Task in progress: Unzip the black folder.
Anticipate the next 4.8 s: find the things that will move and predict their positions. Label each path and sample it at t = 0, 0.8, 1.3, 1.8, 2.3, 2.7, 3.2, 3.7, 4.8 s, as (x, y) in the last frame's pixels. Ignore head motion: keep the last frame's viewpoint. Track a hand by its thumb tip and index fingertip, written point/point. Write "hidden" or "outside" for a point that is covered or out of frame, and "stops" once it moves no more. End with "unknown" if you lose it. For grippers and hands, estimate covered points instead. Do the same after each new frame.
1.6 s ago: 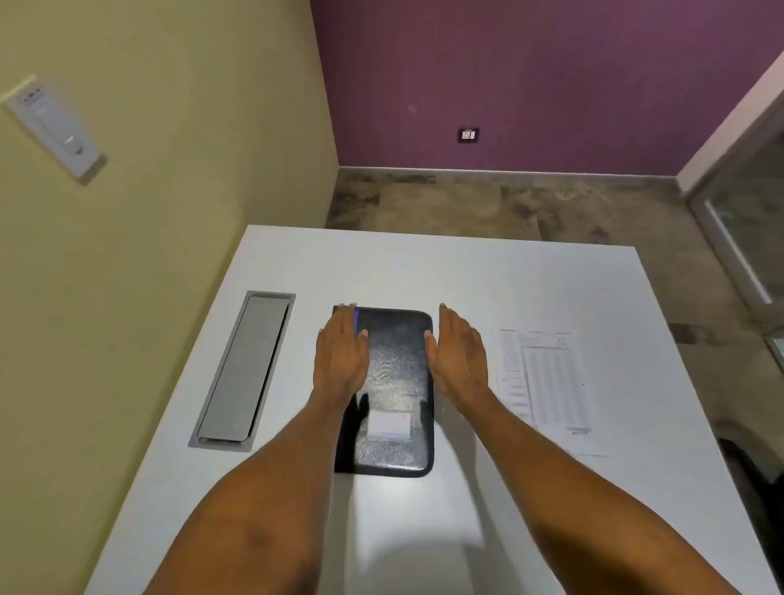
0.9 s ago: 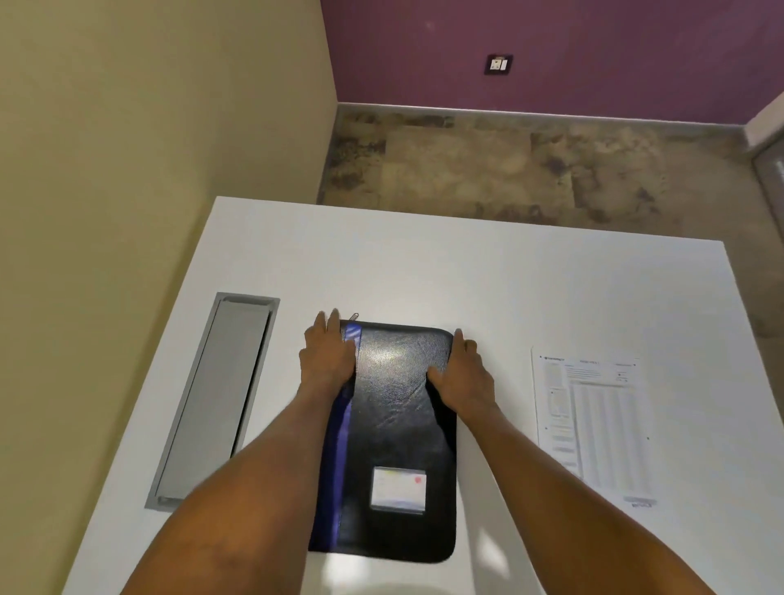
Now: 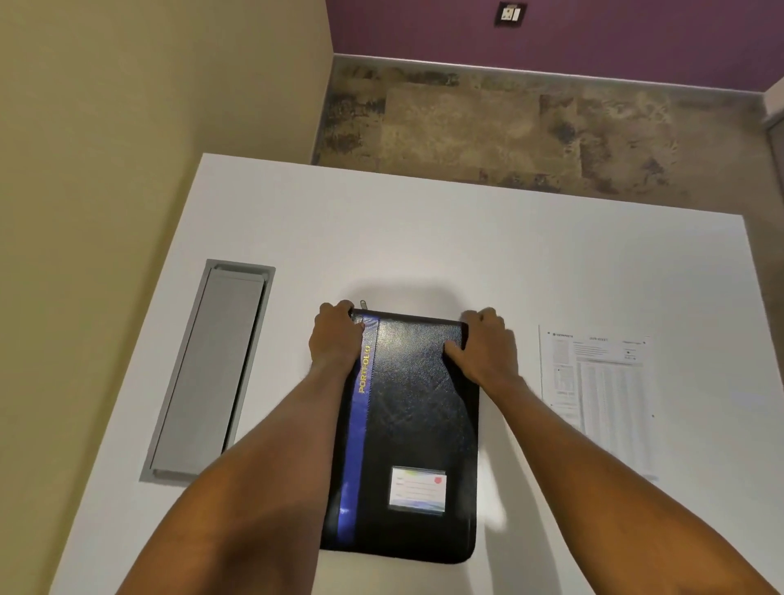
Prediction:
left hand: (358, 323)/(350, 306) (357, 316)/(355, 310) (361, 315)/(360, 309) (367, 316)/(373, 315) (370, 316)/(378, 316) (369, 315)/(376, 315) (370, 315)/(376, 314) (364, 319)/(374, 316) (473, 334)/(462, 334)
right hand: (448, 342)/(464, 322) (379, 302)/(382, 303) (405, 306)/(408, 308) (407, 304)/(408, 310) (397, 307)/(396, 310) (408, 309)/(408, 312) (474, 320)/(475, 329) (500, 342)/(496, 345) (498, 415)/(494, 417)

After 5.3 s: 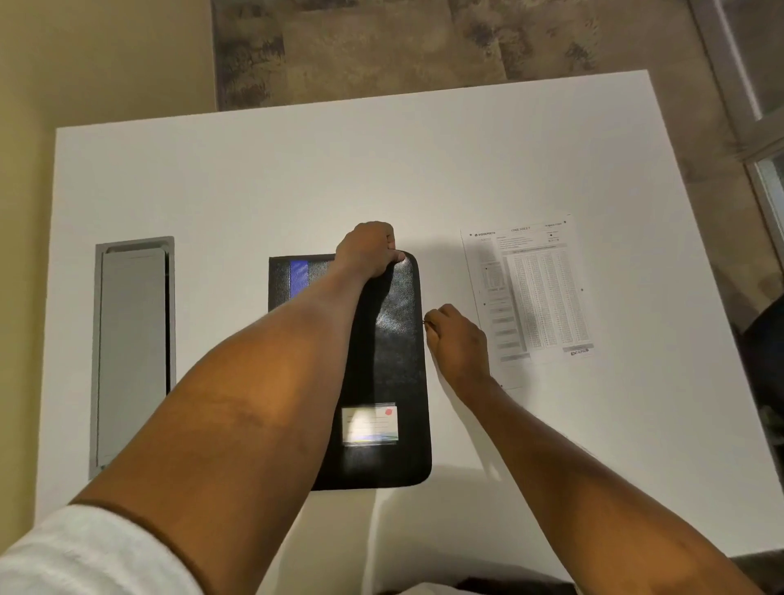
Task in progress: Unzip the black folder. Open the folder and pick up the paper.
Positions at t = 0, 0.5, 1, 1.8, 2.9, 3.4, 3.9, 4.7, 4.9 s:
black zippered portfolio folder: (358, 371) (352, 363) (353, 355) (351, 352) (328, 366) (305, 384) (282, 390) (290, 375) (291, 374)
left hand: (401, 255)/(387, 251) (390, 243)/(376, 242) (383, 237)/(368, 240) (381, 236)/(365, 241) (352, 233)/(313, 237) (240, 230)/(241, 234) (129, 234)/(122, 234) (183, 338)/(143, 312) (186, 342)/(151, 331)
right hand: (432, 323)/(429, 321) (442, 367)/(440, 366) (455, 450)/(452, 455) (338, 507)/(341, 522) (433, 413)/(418, 410) (389, 461)/(385, 419) (414, 462)/(412, 418) (419, 457)/(417, 413) (421, 458)/(418, 414)

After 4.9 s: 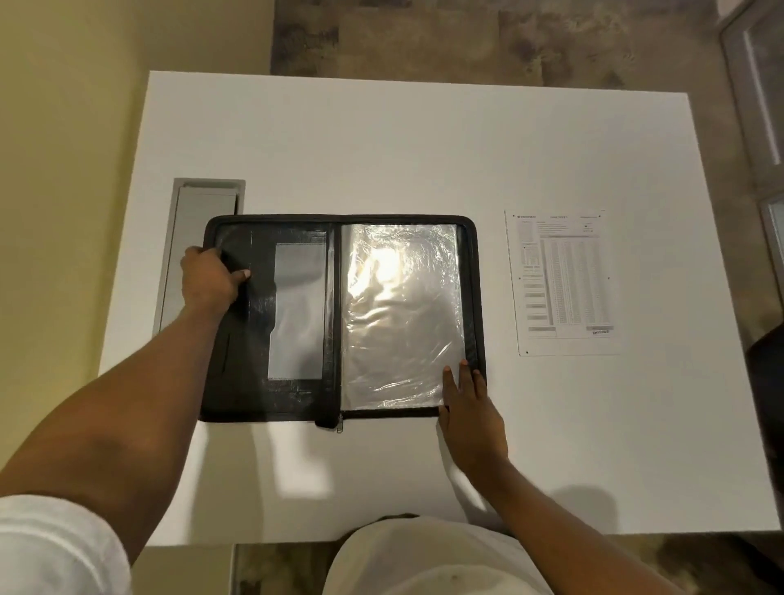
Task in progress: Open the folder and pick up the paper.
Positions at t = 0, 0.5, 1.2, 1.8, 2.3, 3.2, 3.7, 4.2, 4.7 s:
stack of printed paper sheets: (566, 281) (566, 281) (566, 281) (563, 281) (561, 280) (565, 280) (575, 277) (609, 264) (620, 295)
left hand: (248, 274)/(217, 260) (262, 287)/(230, 262) (494, 292)/(474, 270) (547, 299)/(515, 274) (537, 275)/(507, 283) (543, 284)/(544, 286) (539, 282)/(532, 271) (608, 264)/(593, 240) (608, 302)/(605, 282)
right hand: (449, 403)/(450, 365) (452, 400)/(458, 361) (573, 322)/(588, 294) (614, 295)/(626, 284) (619, 295)/(625, 282) (619, 299)/(624, 284) (631, 270)/(628, 261) (661, 275)/(654, 264) (649, 314)/(677, 295)

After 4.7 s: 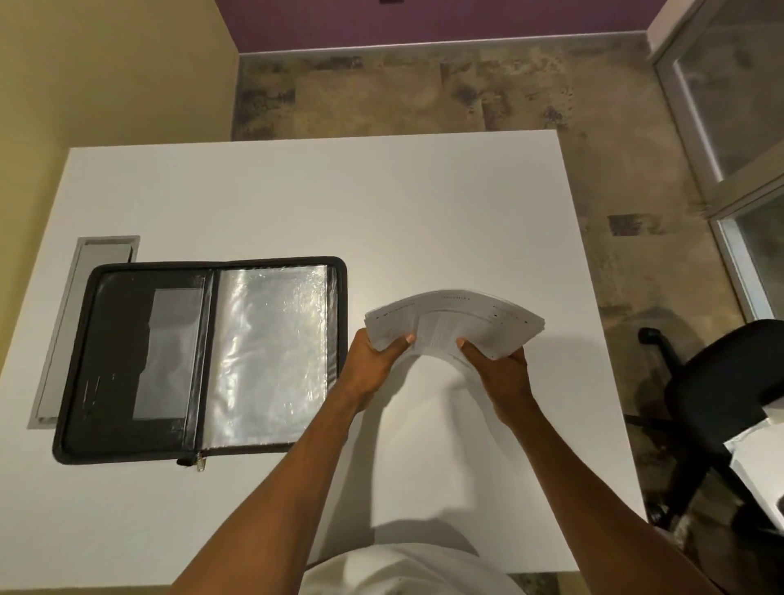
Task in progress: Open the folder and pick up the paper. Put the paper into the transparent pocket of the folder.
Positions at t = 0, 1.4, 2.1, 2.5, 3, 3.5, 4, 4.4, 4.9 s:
stack of printed paper sheets: (443, 325) (302, 309) (297, 264) (303, 244) (276, 174) (235, 157) (228, 164) (229, 178) (242, 197)
left hand: (414, 333)/(409, 314) (286, 326)/(286, 306) (218, 274)/(228, 280) (222, 276)/(230, 281) (233, 276)/(235, 278) (237, 272)/(240, 271) (235, 276)/(237, 273) (235, 278)/(235, 279) (238, 272)/(240, 272)
right hand: (460, 343)/(474, 324) (340, 313)/(342, 295) (320, 264)/(326, 258) (321, 249)/(333, 242) (297, 188)/(311, 177) (267, 167)/(274, 155) (259, 169)/(264, 158) (257, 185)/(262, 177) (269, 207)/(267, 199)

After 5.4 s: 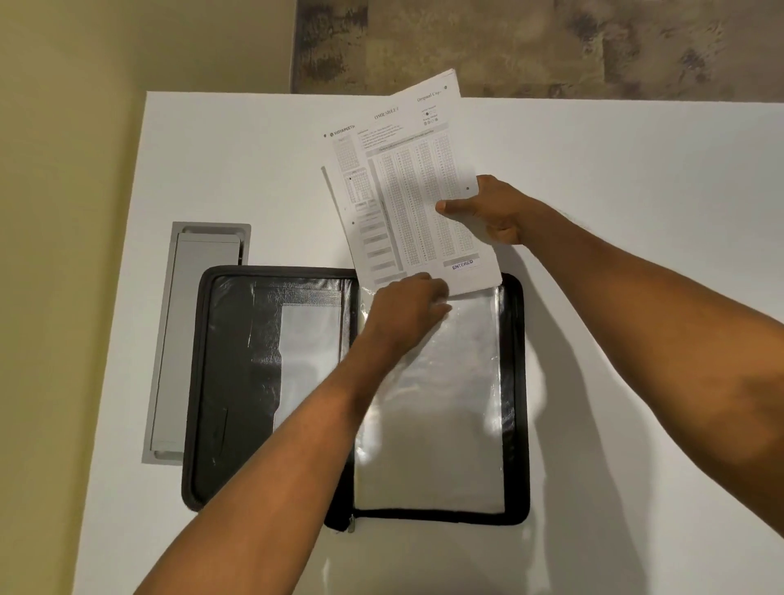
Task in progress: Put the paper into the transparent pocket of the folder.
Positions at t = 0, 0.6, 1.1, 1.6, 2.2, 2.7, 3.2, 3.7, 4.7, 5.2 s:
stack of printed paper sheets: (409, 198) (406, 207) (410, 214) (422, 221) (425, 227) (428, 240) (429, 276) (434, 326) (432, 374) (433, 394)
left hand: (449, 301)/(443, 295) (489, 294)/(491, 296) (489, 318)/(494, 310) (506, 305)/(503, 305) (494, 306)/(498, 305) (500, 283)/(497, 283) (502, 284)/(498, 284) (504, 283)/(500, 287) (488, 291)/(499, 291) (484, 287)/(492, 282)
right hand: (440, 212)/(437, 202) (434, 213)/(431, 199) (430, 213)/(432, 208) (443, 224)/(442, 217) (446, 227)/(463, 226) (473, 208)/(476, 219) (474, 232)/(493, 236) (492, 267)/(486, 259) (497, 279)/(475, 290) (489, 309)/(467, 289)

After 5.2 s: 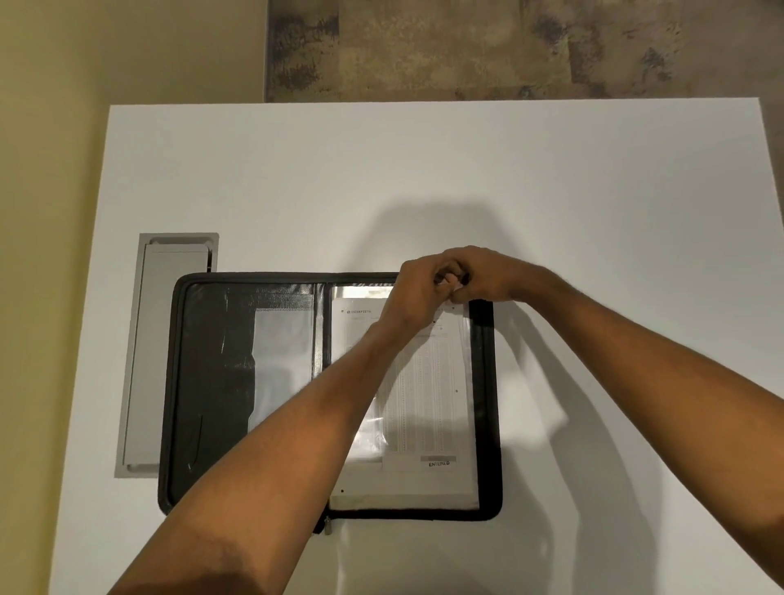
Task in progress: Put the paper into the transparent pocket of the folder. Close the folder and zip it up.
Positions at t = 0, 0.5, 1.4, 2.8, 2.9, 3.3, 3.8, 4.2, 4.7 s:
black zippered portfolio folder: (326, 390) (325, 392) (326, 394) (327, 401) (326, 400) (329, 402) (369, 425) (424, 471) (535, 582)
stack of printed paper sheets: (403, 391) (402, 395) (404, 404) (403, 409) (402, 410) (405, 413) (446, 425) (496, 454) outside
left hand: (449, 284)/(457, 279) (393, 298)/(388, 290) (362, 287)/(352, 292) (249, 343)/(214, 313) (219, 355)/(179, 336) (204, 367)/(175, 363) (201, 369)/(190, 385) (266, 421)/(254, 441) (440, 458)/(449, 461)
right hand: (455, 305)/(432, 286) (453, 298)/(452, 296) (466, 296)/(473, 303) (412, 445)/(433, 399) (413, 448)/(433, 400) (421, 450)/(440, 402) (463, 466)/(480, 416) (518, 493)/(531, 439) (473, 593)/(483, 498)

